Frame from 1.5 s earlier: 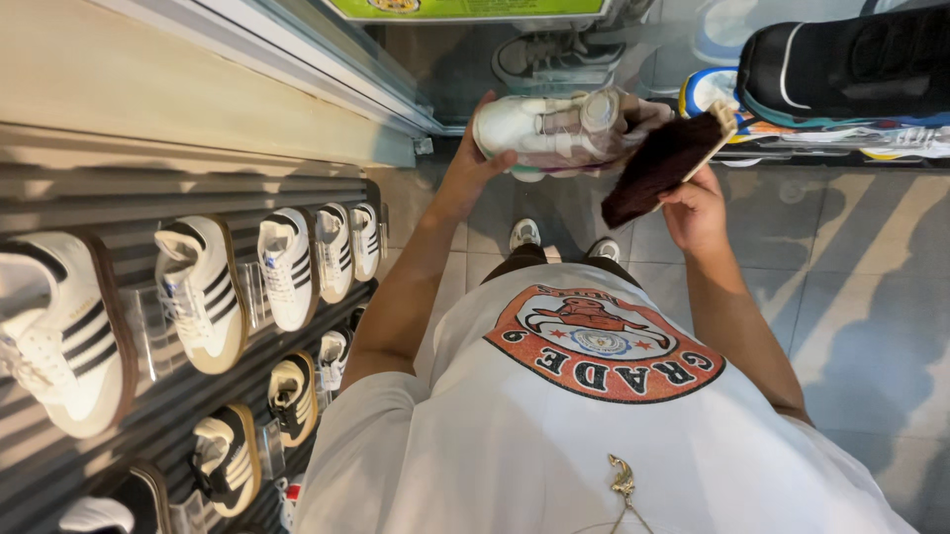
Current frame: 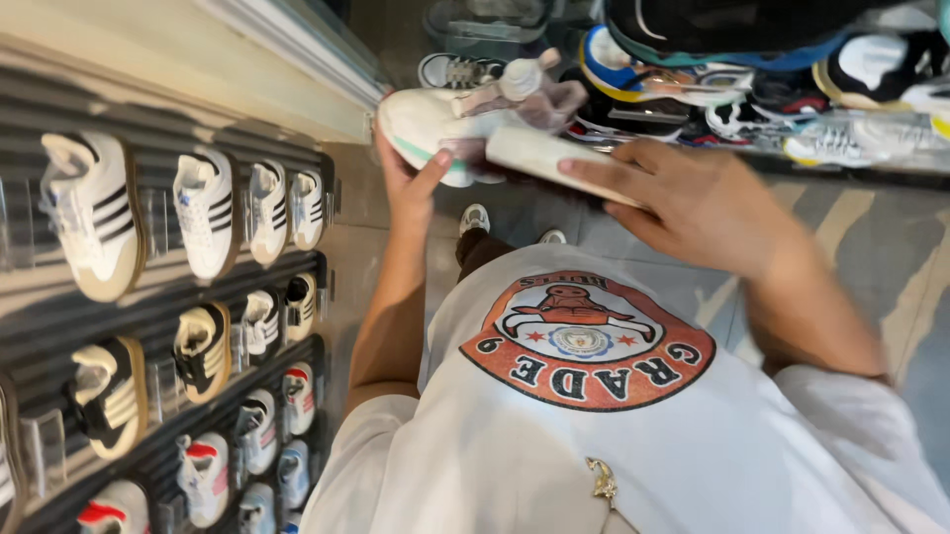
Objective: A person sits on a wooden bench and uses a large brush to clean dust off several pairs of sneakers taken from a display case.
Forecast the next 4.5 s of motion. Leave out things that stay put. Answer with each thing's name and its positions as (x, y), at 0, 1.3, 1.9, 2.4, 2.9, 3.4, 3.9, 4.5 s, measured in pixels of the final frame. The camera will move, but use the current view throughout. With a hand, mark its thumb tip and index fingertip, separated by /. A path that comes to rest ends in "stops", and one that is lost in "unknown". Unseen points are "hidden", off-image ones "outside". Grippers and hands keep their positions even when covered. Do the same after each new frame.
white and pink sneaker: (468, 123) (412, 151) (442, 161) (440, 157) (418, 108) (412, 104) (469, 159) (480, 122)
large brush with dark bristles: (561, 163) (439, 122) (444, 103) (455, 127) (480, 160) (483, 138) (493, 81) (452, 127)
left hand: (448, 164)/(394, 103) (426, 186)/(382, 106) (456, 204)/(427, 120) (466, 203)/(421, 111) (430, 162)/(366, 77) (411, 135)/(352, 66) (486, 224)/(454, 111) (461, 165)/(410, 81)
right hand: (618, 210)/(573, 172) (475, 179)/(456, 123) (479, 168)/(476, 108) (489, 190)/(478, 134) (508, 215)/(497, 171) (513, 197)/(498, 156) (518, 154)/(522, 92) (497, 192)/(483, 152)

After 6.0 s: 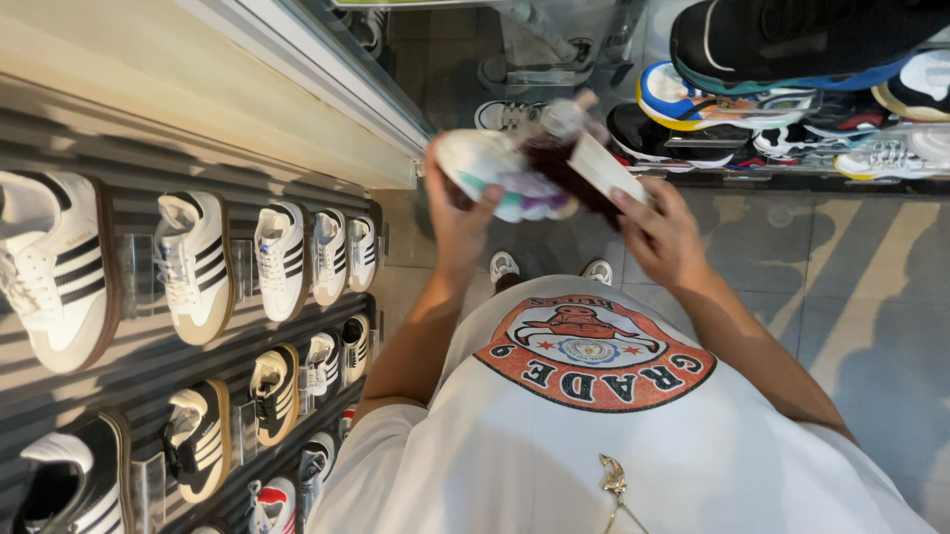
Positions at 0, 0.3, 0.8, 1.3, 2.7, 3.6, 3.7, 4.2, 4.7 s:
white and pink sneaker: (508, 168) (515, 177) (525, 176) (441, 132) (518, 173) (449, 151) (455, 149) (462, 156) (462, 154)
large brush with dark bristles: (591, 175) (581, 155) (566, 176) (633, 185) (591, 190) (663, 164) (652, 164) (653, 160) (643, 165)
left hand: (505, 198)/(441, 144) (515, 208)/(449, 150) (492, 183)/(450, 152) (357, 159)/(346, 147) (542, 239)/(469, 156) (384, 214)/(340, 146) (380, 218)/(341, 149) (372, 223)/(352, 159) (367, 207)/(376, 159)
right hand: (626, 226)/(614, 201) (621, 214)/(600, 189) (611, 232)/(593, 211) (662, 230)/(646, 209) (623, 240)/(617, 204) (679, 216)/(696, 172) (671, 216)/(689, 173) (668, 210)/(695, 159) (658, 220)/(681, 164)

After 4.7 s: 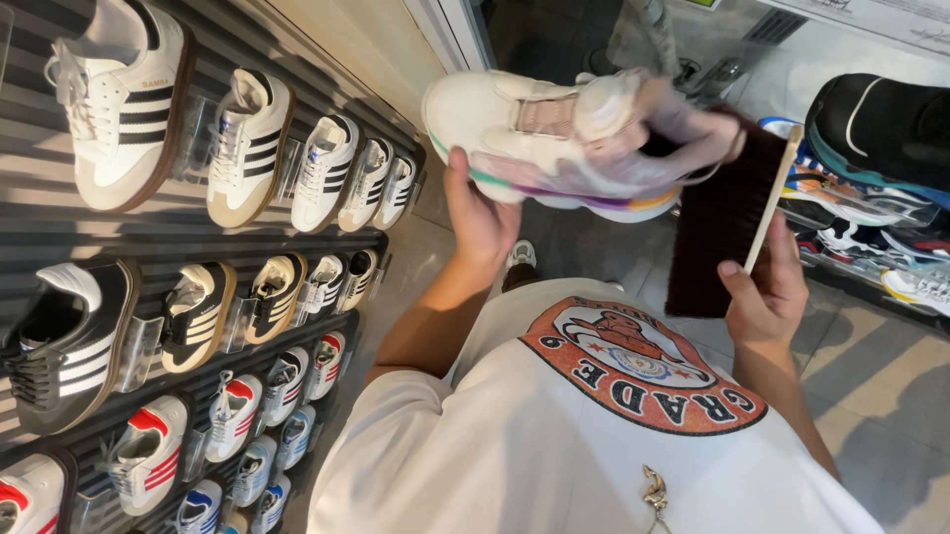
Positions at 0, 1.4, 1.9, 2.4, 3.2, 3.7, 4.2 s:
white and pink sneaker: (572, 141) (494, 161) (532, 152) (530, 150) (576, 164) (566, 158) (512, 135)
large brush with dark bristles: (735, 215) (650, 263) (671, 263) (665, 261) (666, 179) (665, 153) (637, 214)
left hand: (460, 160)/(483, 114) (405, 105)/(481, 87) (488, 134)/(480, 97) (502, 144)/(474, 106) (543, 141)/(524, 123) (539, 131)/(525, 117) (455, 106)/(462, 97)
right hand: (726, 273)/(776, 228) (687, 312)/(686, 277) (704, 313)/(713, 282) (699, 317)/(701, 291) (700, 247)/(637, 237) (683, 222)/(670, 183) (673, 261)/(665, 216)

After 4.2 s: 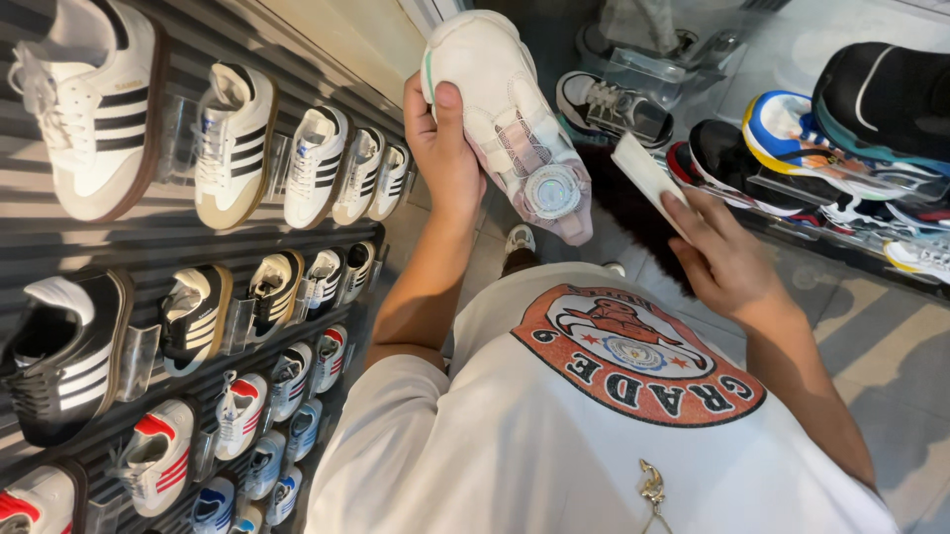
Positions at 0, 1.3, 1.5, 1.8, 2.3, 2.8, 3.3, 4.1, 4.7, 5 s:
white and pink sneaker: (509, 126) (529, 174) (571, 185) (520, 154) (528, 120) (598, 133) (597, 127) (571, 130) (528, 191) (502, 177)
large brush with dark bristles: (641, 200) (637, 223) (660, 184) (638, 224) (672, 218) (774, 183) (859, 194) (626, 216) (614, 194) (601, 245)
left hand: (448, 98)/(453, 86) (455, 116)/(518, 87) (519, 105)/(558, 93) (444, 89)/(513, 68) (441, 93)/(492, 65) (505, 124)/(549, 89) (530, 133)/(548, 93) (485, 114)/(533, 119) (476, 129)/(477, 139) (475, 126)/(476, 133)
right hand: (680, 248)/(670, 203) (678, 288)/(687, 236) (682, 256)/(714, 195) (675, 281)/(680, 225) (694, 282)/(715, 237) (759, 254)/(824, 211) (778, 285)/(892, 250) (689, 253)/(675, 235) (655, 238)/(654, 211) (649, 272)/(640, 251)

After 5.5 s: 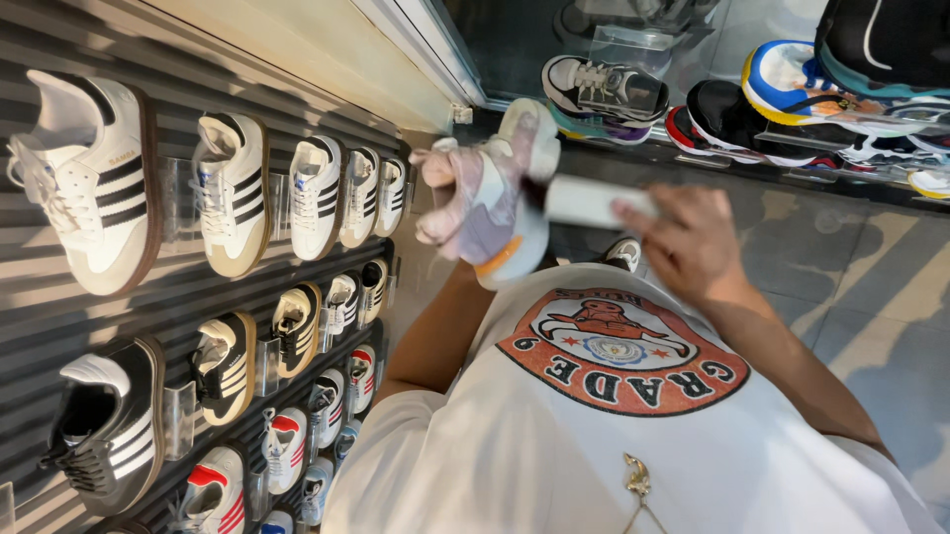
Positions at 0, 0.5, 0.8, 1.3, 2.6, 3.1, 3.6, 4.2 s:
white and pink sneaker: (497, 193) (463, 210) (440, 190) (415, 196) (427, 209) (422, 205) (405, 205) (408, 193)
large brush with dark bristles: (586, 203) (628, 135) (607, 161) (633, 113) (604, 76) (598, 117) (590, 108) (604, 46)
left hand: (496, 166)/(506, 167) (484, 187)/(502, 184) (451, 171)/(488, 166) (435, 171)/(461, 180) (450, 185)/(465, 170) (425, 184)/(461, 185) (361, 251)/(380, 286) (368, 244)/(392, 267)
right hand: (647, 242)/(618, 223) (652, 180)/(633, 145) (625, 193)/(642, 148) (648, 162)/(655, 119) (640, 102)/(614, 61) (628, 145)/(607, 105) (625, 131)/(603, 93) (639, 69)/(617, 23)

